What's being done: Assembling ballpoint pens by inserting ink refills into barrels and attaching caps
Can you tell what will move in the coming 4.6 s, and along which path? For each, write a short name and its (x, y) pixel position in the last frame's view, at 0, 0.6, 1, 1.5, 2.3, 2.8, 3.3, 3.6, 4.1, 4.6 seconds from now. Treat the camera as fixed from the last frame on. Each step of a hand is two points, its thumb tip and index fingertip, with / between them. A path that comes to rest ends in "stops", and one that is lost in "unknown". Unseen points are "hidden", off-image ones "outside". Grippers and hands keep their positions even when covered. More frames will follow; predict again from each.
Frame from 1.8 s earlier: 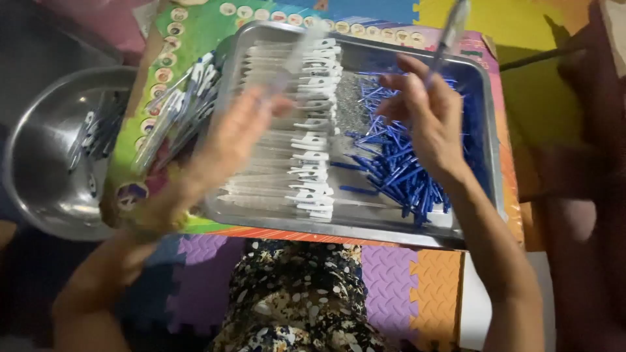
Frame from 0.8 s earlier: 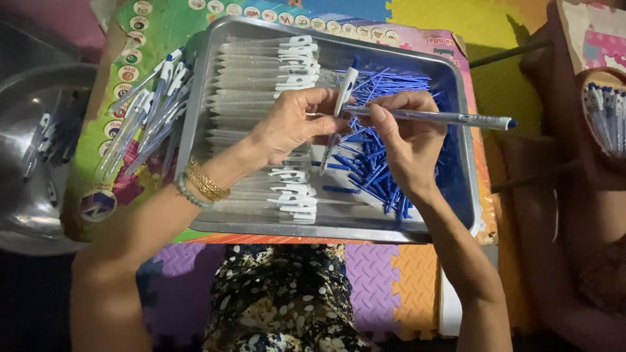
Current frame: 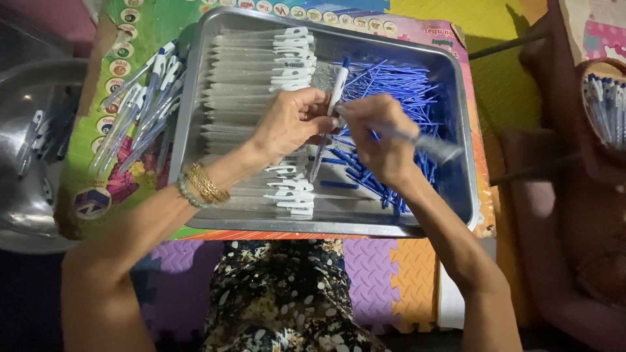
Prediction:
clear pen with white clip and blue button: (403, 135) (439, 52) (515, 44) (442, 80) (416, 71) (423, 72) (425, 74) (430, 75) (419, 74) (461, 67)
clear pen barrel with white clip: (330, 117) (348, 129) (339, 155) (348, 102) (338, 79) (331, 64) (339, 60) (362, 51) (340, 42) (288, 40)
left hand: (342, 126)/(341, 106) (357, 134)/(376, 110) (351, 158)/(377, 104) (345, 87)/(344, 99) (362, 99)/(347, 91) (350, 82)/(335, 78) (343, 66)/(355, 19) (381, 65)/(382, 67) (360, 54)/(362, 55) (293, 32)/(298, 28)
right hand: (345, 111)/(351, 113) (398, 82)/(385, 74) (501, 42)/(485, 55) (408, 99)/(389, 102) (382, 97)/(365, 106) (379, 100)/(376, 105) (383, 97)/(374, 97) (389, 91)/(377, 94) (375, 104)/(371, 104) (421, 90)/(414, 95)

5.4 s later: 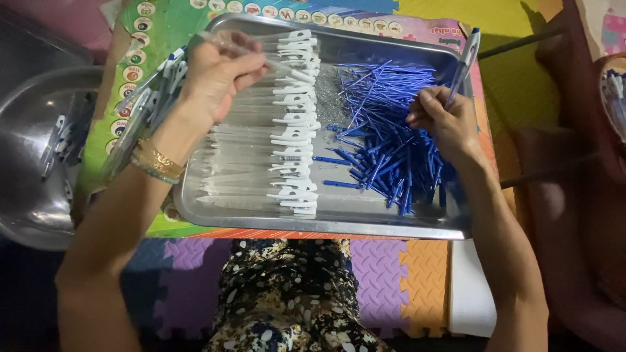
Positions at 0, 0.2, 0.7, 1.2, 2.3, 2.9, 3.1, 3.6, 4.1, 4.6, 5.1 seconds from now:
clear pen with white clip and blue button: (461, 70) (461, 70) (462, 71) (437, 90) (451, 83) (513, 80) (479, 78) (461, 88) (442, 92) (435, 96) (429, 96)
clear pen barrel with white clip: hidden hidden hidden hidden hidden (183, 18) (324, 46) (345, 80) (346, 92) (349, 97) (347, 102)
left hand: (262, 59)/(252, 45) (255, 62)/(239, 40) (240, 63)/(224, 32) (359, 110)/(361, 105) (158, 85)/(160, 83) (194, 32)/(194, 23) (334, 60)/(336, 43) (353, 89)/(365, 69) (351, 96)/(363, 74) (352, 104)/(367, 84) (355, 106)/(368, 84)
right hand: (423, 94)/(417, 100) (421, 95)/(417, 101) (423, 96)/(418, 102) (411, 104)/(405, 114) (438, 94)/(428, 93) (485, 74)/(436, 94) (423, 56)/(398, 85) (402, 68)/(405, 71) (387, 80)/(390, 77) (377, 85)/(382, 84) (370, 85)/(380, 87)

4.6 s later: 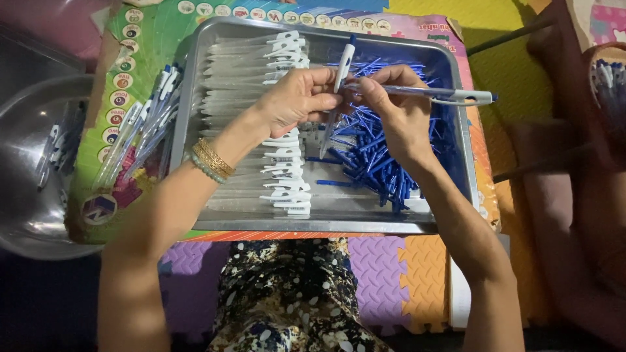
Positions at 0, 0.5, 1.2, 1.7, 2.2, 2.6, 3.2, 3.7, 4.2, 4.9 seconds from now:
clear pen with white clip and blue button: (421, 92) (415, 93) (448, 74) (429, 45) (439, 101) (399, 48) (402, 54) (420, 45) (416, 50) (441, 48)
clear pen barrel with white clip: (337, 96) (336, 101) (333, 115) (338, 139) (335, 131) (340, 83) (320, 46) (283, 39) (330, 88) (243, 22)
left hand: (341, 103)/(355, 83) (344, 105)/(357, 83) (344, 116)/(355, 107) (350, 142)/(366, 99) (340, 138)/(364, 92) (356, 105)/(359, 84) (339, 47)/(341, 47) (296, 38)/(303, 33) (341, 94)/(348, 83) outside
right hand: (364, 83)/(369, 82) (357, 84)/(367, 85) (409, 58)/(387, 65) (400, 55)/(385, 77) (419, 118)/(416, 113) (377, 70)/(359, 90) (380, 89)/(379, 93) (407, 72)/(404, 78) (401, 75)/(399, 81) (435, 69)/(434, 65)

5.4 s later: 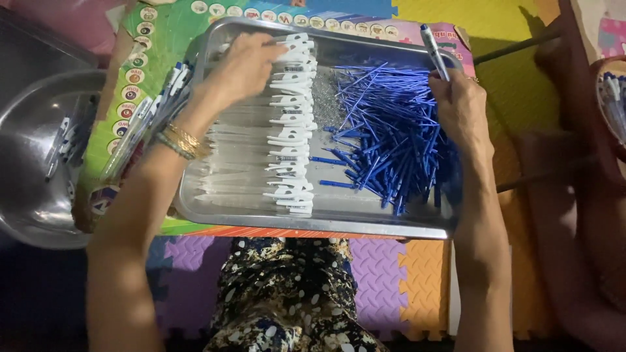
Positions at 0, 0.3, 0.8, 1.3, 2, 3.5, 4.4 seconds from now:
clear pen with white clip and blue button: (437, 59) (430, 63) (427, 62) (424, 64) (421, 66) (453, 99) (397, 148)
clear pen barrel with white clip: hidden hidden hidden hidden hidden (357, 102) (342, 117)
left hand: (261, 67)/(288, 51) (295, 58)/(293, 36) (305, 55)/(304, 39) (183, 110)/(186, 81) (184, 107)/(173, 108) (360, 110)/(376, 90) (361, 120)/(361, 104)
right hand: (439, 80)/(432, 82) (432, 81)/(429, 87) (428, 84)/(426, 85) (426, 85)/(426, 88) (423, 88)/(422, 89) (394, 92)/(398, 92) (353, 110)/(352, 115)

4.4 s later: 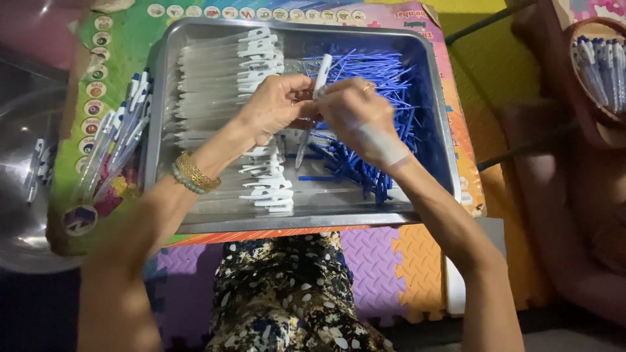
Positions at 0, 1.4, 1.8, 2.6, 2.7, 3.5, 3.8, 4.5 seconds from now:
clear pen with white clip and blue button: (370, 135) (399, 44) (389, 48) (406, 49) (403, 53) (391, 59) stops
clear pen barrel with white clip: (312, 110) (324, 84) (303, 37) (237, 52) (244, 50) (254, 83) (247, 78) (245, 89)
left hand: (332, 111)/(331, 94) (339, 90)/(339, 88) (317, 56)/(312, 64) (220, 55)/(247, 59) (260, 60)/(254, 65) (264, 89)/(272, 81) (261, 89)/(276, 85) (262, 92)/(264, 91)
right hand: (321, 101)/(321, 106) (363, 67)/(341, 85) (356, 79)/(348, 89) (382, 67)/(379, 83) (383, 68)/(380, 80) (380, 68)/(381, 87) stops

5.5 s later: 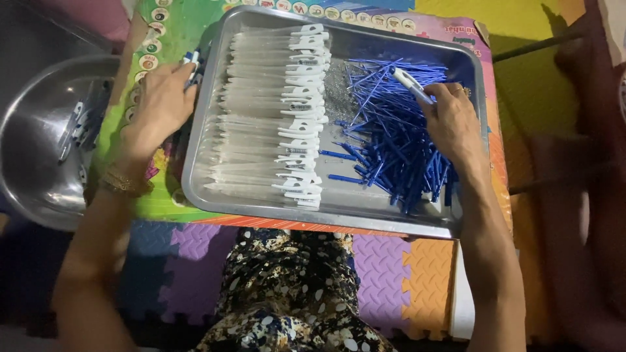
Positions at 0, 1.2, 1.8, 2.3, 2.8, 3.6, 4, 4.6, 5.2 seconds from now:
clear pen with white clip and blue button: (419, 91) (481, 113) (456, 118) (459, 118) (448, 118) (418, 140) (443, 117) (551, 62) (469, 75)
clear pen barrel with white clip: hidden (370, 98) (371, 110) (365, 115) (363, 115) (355, 121) (352, 116) (347, 145) (342, 146)
left hand: (194, 86)/(192, 63) (377, 94)/(388, 59) (376, 109)/(394, 84) (374, 120)/(386, 92) (376, 121)/(383, 96) (374, 125)/(378, 105) (367, 120)/(377, 102) (360, 150)/(389, 103) (353, 149)/(386, 108)
right hand: (422, 100)/(425, 91) (425, 95)/(431, 91) (398, 96)/(407, 95) (401, 96)/(409, 99) (387, 100)/(395, 102) (373, 111)/(377, 117) (408, 91)/(398, 92) (513, 54)/(485, 66) (436, 89)/(421, 86)

